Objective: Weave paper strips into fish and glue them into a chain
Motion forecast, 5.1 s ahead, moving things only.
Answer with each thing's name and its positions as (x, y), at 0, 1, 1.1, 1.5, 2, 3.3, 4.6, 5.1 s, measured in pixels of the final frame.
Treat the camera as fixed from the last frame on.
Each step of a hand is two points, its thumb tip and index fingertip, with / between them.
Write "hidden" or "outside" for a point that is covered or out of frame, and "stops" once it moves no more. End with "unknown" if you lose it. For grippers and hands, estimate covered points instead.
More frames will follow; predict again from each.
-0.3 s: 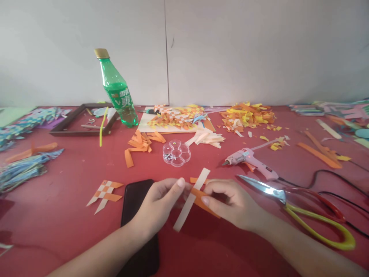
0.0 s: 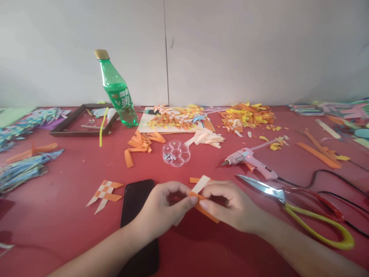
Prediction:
crossed orange and cream paper strips: (199, 200) (188, 188) (188, 187) (188, 192) (196, 196) (196, 203) (185, 197) (192, 199)
pink hot glue gun: (246, 157) (246, 157) (246, 157) (246, 157) (246, 157) (246, 157) (265, 151) (258, 173)
left hand: (198, 196)/(192, 201) (185, 180)/(181, 189) (186, 181)/(182, 188) (188, 184)/(181, 197) (198, 195)/(188, 206) (186, 195)/(191, 195) (162, 222)/(183, 210) (169, 216)/(187, 207)
right hand: (201, 200)/(209, 211) (207, 187)/(216, 201) (208, 187)/(216, 201) (208, 189)/(218, 203) (203, 201)/(205, 205) (209, 194)/(203, 193) (263, 164)/(261, 155) unknown

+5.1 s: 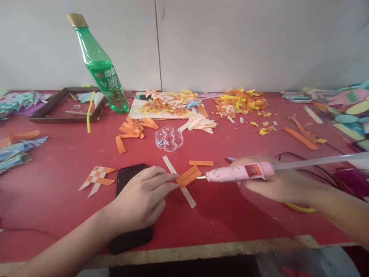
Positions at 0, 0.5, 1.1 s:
pink hot glue gun: (246, 154) (234, 184) (226, 190)
left hand: (162, 195)/(178, 187) (164, 203)/(179, 191) (166, 205)/(182, 191)

